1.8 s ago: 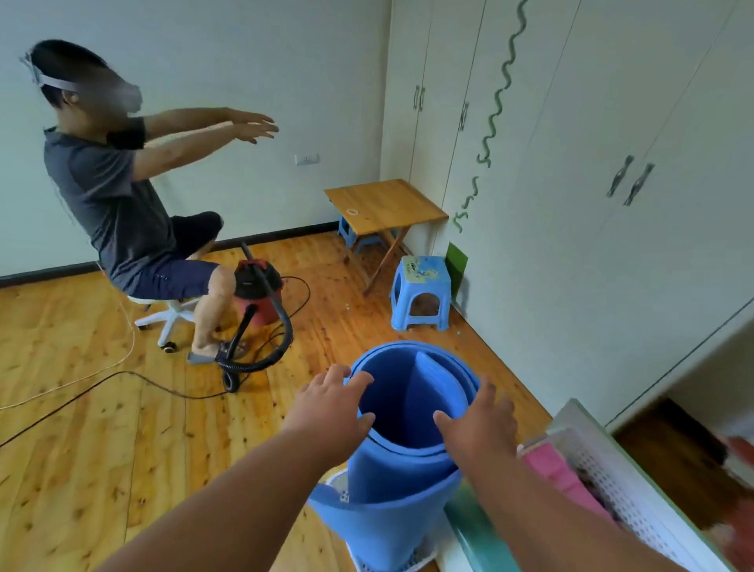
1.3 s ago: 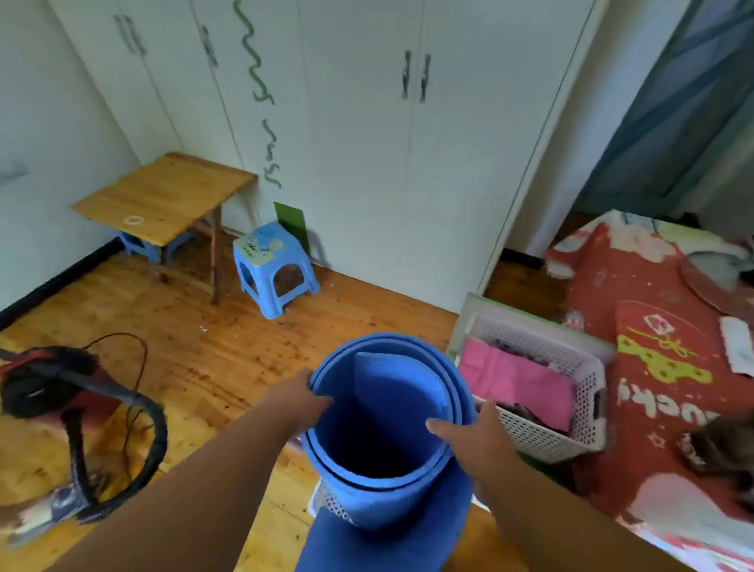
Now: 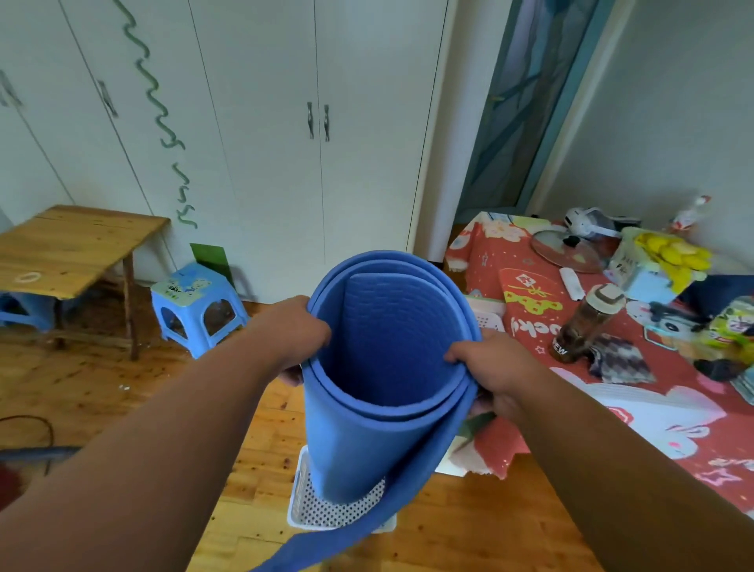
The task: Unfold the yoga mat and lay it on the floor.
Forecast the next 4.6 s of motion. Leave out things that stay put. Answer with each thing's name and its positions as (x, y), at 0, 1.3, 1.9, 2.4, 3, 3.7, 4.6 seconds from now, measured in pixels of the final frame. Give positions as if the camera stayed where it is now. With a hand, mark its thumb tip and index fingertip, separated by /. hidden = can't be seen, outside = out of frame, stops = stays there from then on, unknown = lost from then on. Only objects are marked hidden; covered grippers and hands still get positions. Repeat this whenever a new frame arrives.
blue yoga mat: (377, 395) hidden outside outside outside outside outside
left hand: (319, 336)/(321, 324) outside outside outside outside outside outside

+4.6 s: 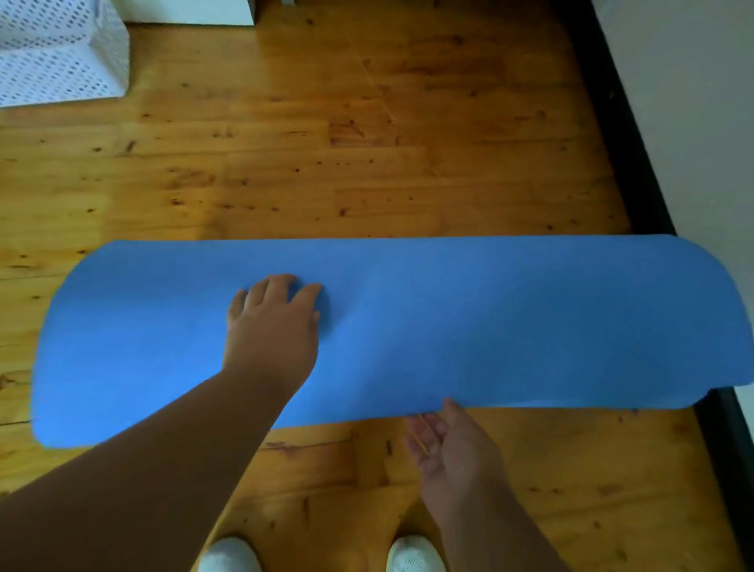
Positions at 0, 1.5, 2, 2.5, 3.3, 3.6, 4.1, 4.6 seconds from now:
blue yoga mat: (395, 330) (412, 490) outside outside outside outside outside outside
left hand: (311, 311)/(314, 284) outside outside outside outside outside outside outside
right hand: (442, 402)/(431, 395) outside outside outside outside outside outside outside

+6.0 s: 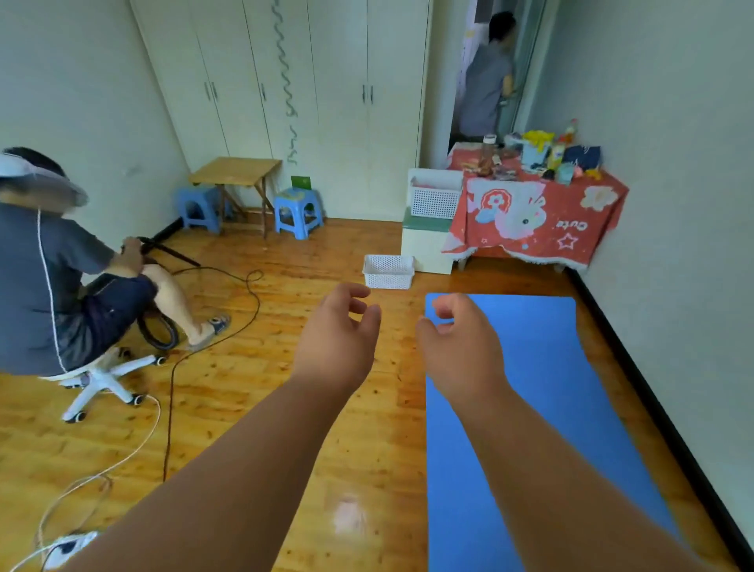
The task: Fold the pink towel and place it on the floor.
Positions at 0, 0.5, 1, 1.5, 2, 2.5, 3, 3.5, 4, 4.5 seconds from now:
left hand: (373, 300)/(370, 289) (340, 185)/(342, 183) (371, 132)/(373, 133) (426, 122)/(427, 123) (440, 125)/(441, 126) (425, 144)/(427, 144) (425, 176)/(423, 178) (425, 188)/(415, 186) (422, 187)/(420, 188) (422, 183)/(422, 182)
right hand: (423, 313)/(431, 299) (390, 179)/(398, 175) (412, 139)/(419, 138) (452, 130)/(459, 129) (457, 130)/(462, 130) (448, 145)/(451, 144) (449, 177)/(452, 180) (451, 193)/(456, 195) (455, 198)/(458, 200) (447, 187)/(448, 186)

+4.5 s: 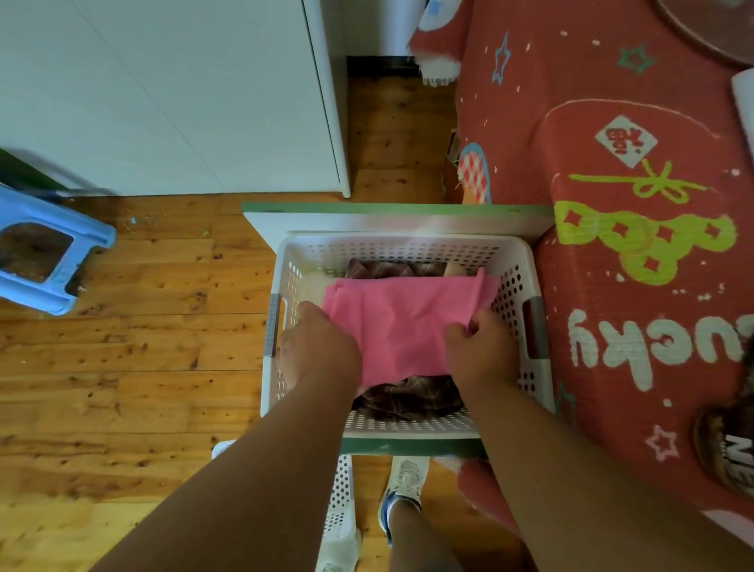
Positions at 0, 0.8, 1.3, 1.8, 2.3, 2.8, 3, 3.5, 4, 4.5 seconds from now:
pink towel: (403, 324) outside hidden hidden hidden outside outside outside outside outside

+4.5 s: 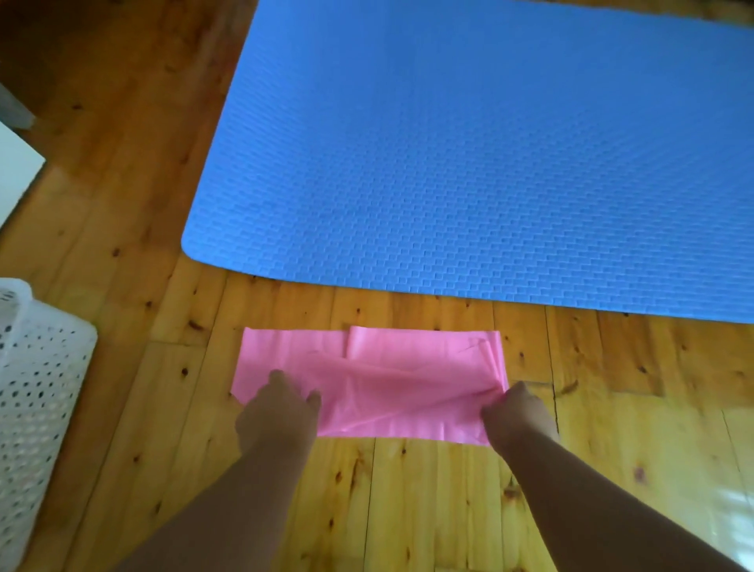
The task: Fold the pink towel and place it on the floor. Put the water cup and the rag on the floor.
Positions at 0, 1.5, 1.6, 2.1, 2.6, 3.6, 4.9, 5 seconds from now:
left hand: (311, 386)/(290, 389) (241, 363)/(243, 357) (259, 379)/(252, 353) (261, 387)/(277, 367) (257, 367)/(263, 360) (266, 438)/(235, 367) unknown
right hand: (502, 399)/(506, 402) (435, 344)/(443, 352) (432, 338)/(446, 353) (446, 331)/(460, 350) (444, 339)/(456, 351) (411, 465)/(389, 404) unknown

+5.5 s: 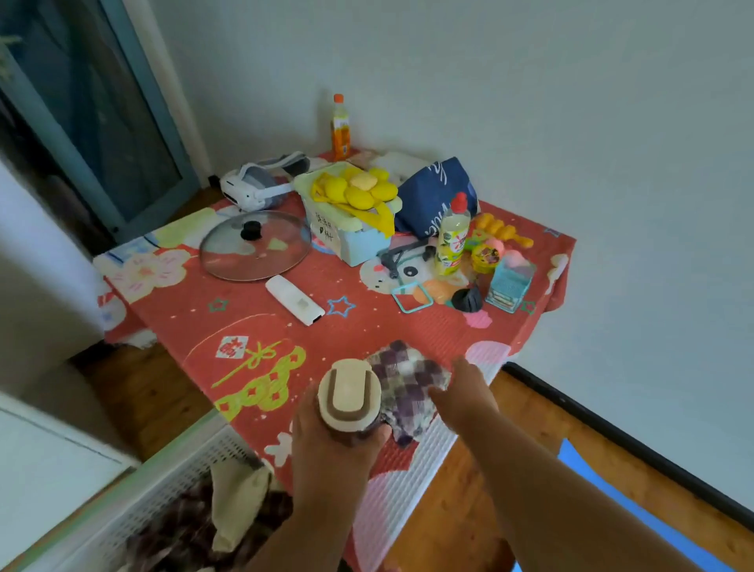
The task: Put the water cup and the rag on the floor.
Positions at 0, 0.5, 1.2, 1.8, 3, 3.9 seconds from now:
brown water bottle with cream lid: (349, 410) (346, 402) hidden hidden outside outside
purple checkered rag: (406, 387) (395, 387) outside hidden outside outside
right hand: (429, 388)/(446, 365) (410, 392)/(419, 389) outside unknown

